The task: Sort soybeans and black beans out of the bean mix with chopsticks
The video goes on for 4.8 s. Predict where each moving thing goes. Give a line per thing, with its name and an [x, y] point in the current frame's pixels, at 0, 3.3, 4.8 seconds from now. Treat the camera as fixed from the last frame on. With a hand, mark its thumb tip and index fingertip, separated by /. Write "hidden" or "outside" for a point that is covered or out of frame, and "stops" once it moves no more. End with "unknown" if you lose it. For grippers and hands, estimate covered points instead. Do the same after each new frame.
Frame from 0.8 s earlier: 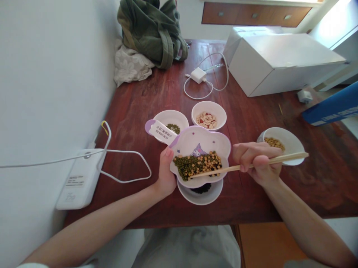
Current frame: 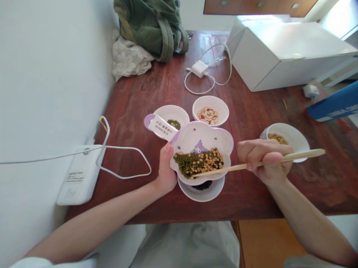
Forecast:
purple flower-shaped bowl with handle: [202, 153] [186, 133] [214, 143]
wooden chopsticks: [258, 164] [258, 156] [267, 150]
left hand: [171, 141]/[184, 138] [146, 111]/[177, 101] [186, 122]/[203, 121]
right hand: [277, 159]/[251, 174] [222, 155]/[219, 141] [245, 145]/[228, 132]

